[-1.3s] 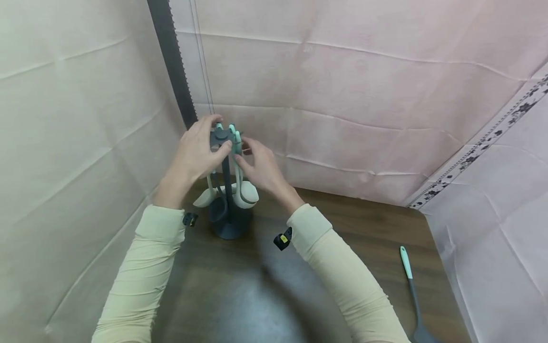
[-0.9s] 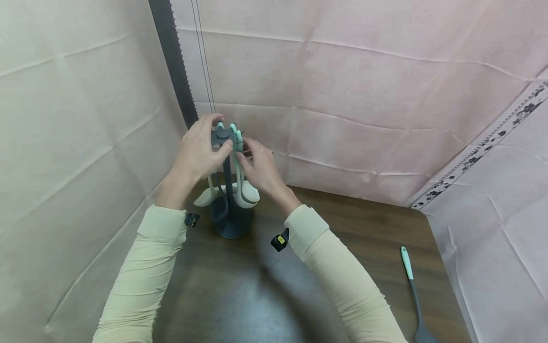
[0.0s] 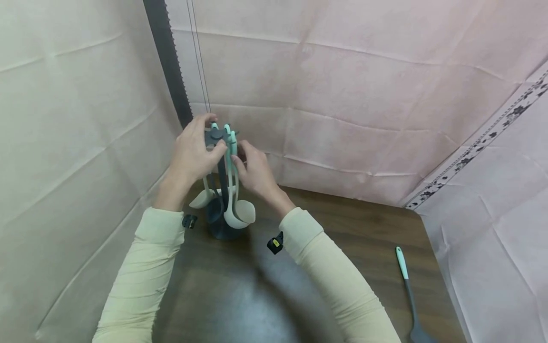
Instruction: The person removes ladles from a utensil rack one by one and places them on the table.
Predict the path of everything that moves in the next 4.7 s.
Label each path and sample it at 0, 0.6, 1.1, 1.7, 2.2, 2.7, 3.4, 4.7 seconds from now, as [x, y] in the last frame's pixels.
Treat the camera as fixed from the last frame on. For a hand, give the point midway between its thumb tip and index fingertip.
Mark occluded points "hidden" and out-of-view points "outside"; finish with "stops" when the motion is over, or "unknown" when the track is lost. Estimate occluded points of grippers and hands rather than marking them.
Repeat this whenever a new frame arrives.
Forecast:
white ladle with mint handle: [237, 183] [239, 185] [244, 187] [247, 183] [249, 181] [253, 181] [256, 181] [262, 182]
right hand: [230, 152] [232, 154] [234, 156] [236, 154] [236, 151] [240, 150] [244, 149] [257, 148]

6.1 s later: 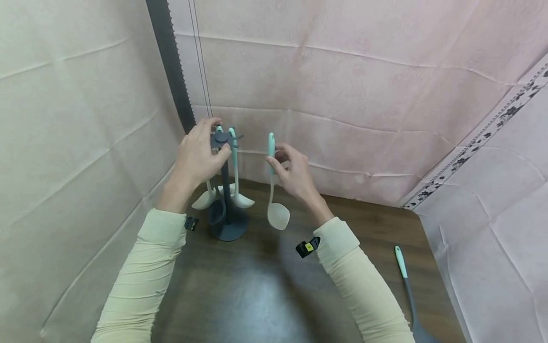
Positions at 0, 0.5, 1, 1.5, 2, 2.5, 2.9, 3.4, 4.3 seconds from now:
white ladle with mint handle: [272, 187] [277, 191] [282, 192] [284, 192] [289, 197] [296, 199] [300, 205] [308, 211] [323, 219]
right hand: [266, 154] [271, 157] [277, 159] [282, 163] [287, 167] [294, 168] [300, 173] [307, 177] [326, 185]

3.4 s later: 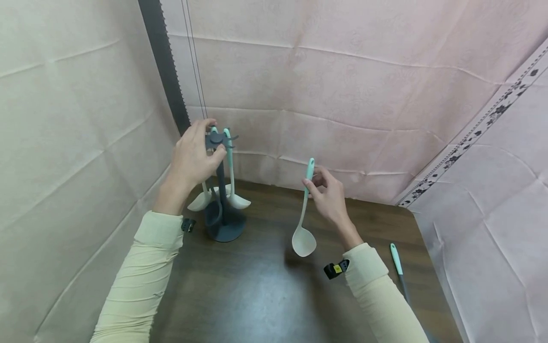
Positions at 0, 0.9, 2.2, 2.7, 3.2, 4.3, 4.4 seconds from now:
white ladle with mint handle: [304, 211] [319, 218] [345, 235] [352, 241] [361, 246] [377, 263] [378, 263]
right hand: [303, 177] [322, 185] [348, 201] [354, 205] [362, 210] [378, 222] [378, 223]

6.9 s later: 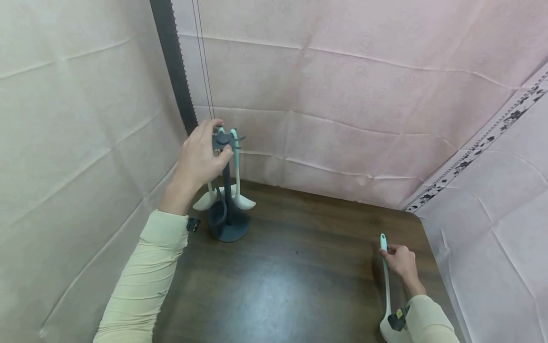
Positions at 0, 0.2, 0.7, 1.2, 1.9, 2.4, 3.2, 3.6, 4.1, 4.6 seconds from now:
right hand: [382, 249] [383, 251] [380, 257] stops

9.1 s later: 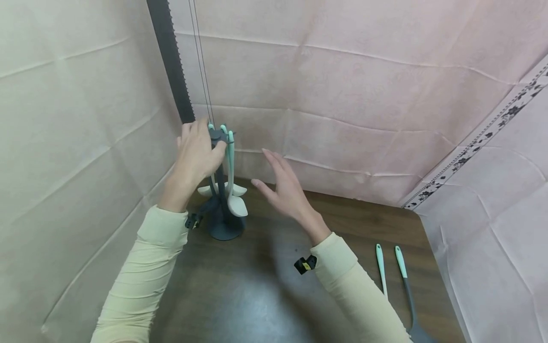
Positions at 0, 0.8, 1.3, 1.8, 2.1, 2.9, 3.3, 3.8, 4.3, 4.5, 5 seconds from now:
white ladle with mint handle: [231, 181] [231, 181] [232, 179] [228, 188] [232, 188] [233, 188] [244, 186] [246, 184] [245, 181] [245, 180] [253, 180]
right hand: [256, 165] [235, 148] [229, 147] [227, 150] [228, 153] [229, 154] [232, 154] [234, 152] [235, 149] [238, 148] [243, 148]

